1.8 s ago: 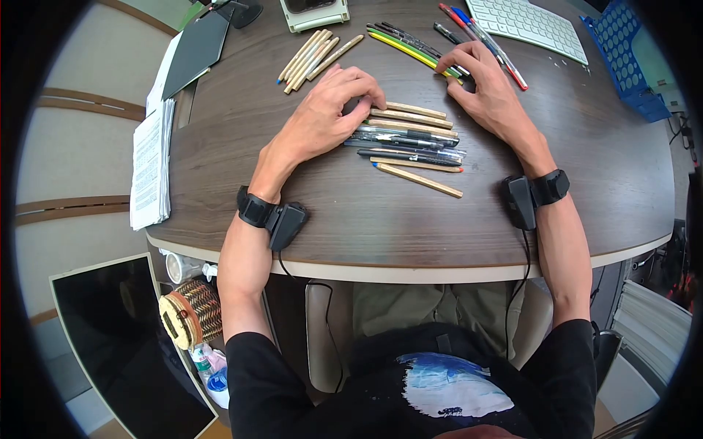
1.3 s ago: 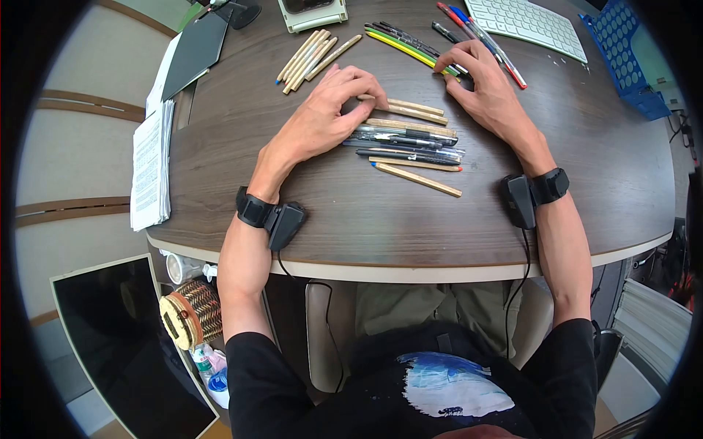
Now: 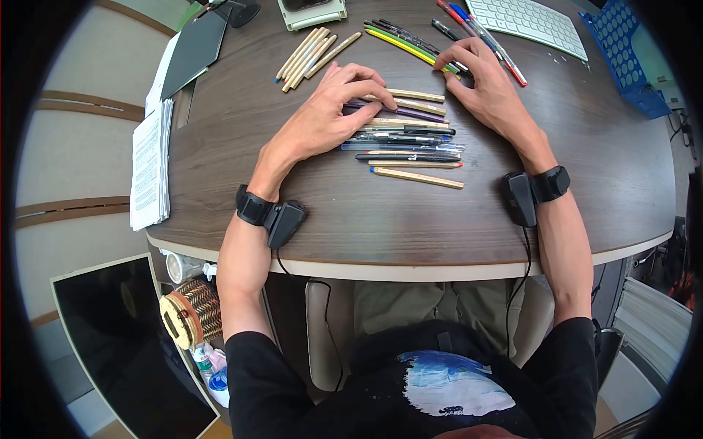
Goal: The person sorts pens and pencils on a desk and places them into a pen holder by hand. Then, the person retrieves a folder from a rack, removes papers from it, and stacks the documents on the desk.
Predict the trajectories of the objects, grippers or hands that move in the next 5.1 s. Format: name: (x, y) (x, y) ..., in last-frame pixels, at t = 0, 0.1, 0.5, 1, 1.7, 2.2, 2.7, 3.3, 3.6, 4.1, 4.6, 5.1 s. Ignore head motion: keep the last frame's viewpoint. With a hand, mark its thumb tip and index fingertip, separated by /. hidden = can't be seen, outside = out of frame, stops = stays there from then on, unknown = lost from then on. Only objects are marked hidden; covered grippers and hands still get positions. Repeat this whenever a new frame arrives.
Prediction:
pair of wooden pencils: (403, 100) (403, 99) (397, 81) (367, 62) (339, 53) stops
purple pencil: (400, 111) (400, 111) (397, 109) (395, 105) (399, 105) (397, 95) (403, 52) stops
wooden pencil: (404, 123) (404, 123) (404, 123) (404, 123) (404, 123) (404, 123) (404, 123) (406, 122) (405, 119) (405, 112) (381, 75) (346, 56)
left hand: (375, 112)/(387, 107) (376, 110)/(387, 104) (376, 100)/(381, 90) (356, 80)/(353, 73) (367, 103)/(376, 101) (356, 86)/(362, 77) (359, 89)/(369, 83) (371, 113)/(385, 116) (372, 114)/(387, 115) (368, 107)/(384, 106) (354, 91)/(365, 90) (342, 82)/(346, 74)
right hand: (448, 78)/(442, 67) (447, 78)/(442, 67) (436, 78)/(442, 68) (441, 77)/(442, 67) (435, 79)/(442, 69) (430, 93)/(446, 80) (441, 78)/(450, 71) stops

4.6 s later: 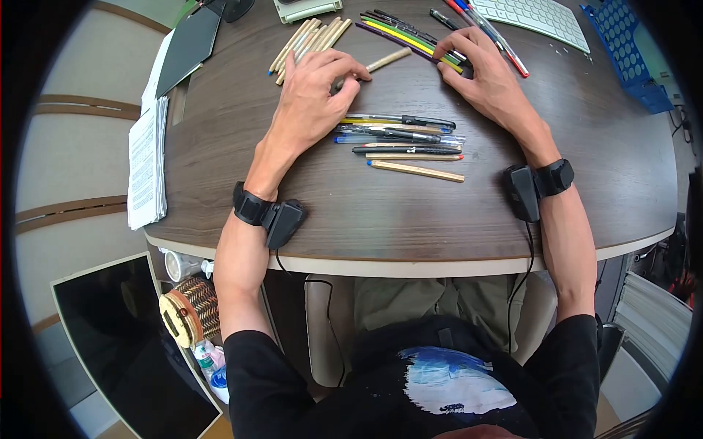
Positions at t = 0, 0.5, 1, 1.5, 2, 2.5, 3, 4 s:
wooden pencil: (377, 65) (340, 46) stops
left hand: (350, 82)/(361, 81) (337, 74)/(342, 65) (352, 76)/(358, 62) (375, 94)/(377, 84) stops

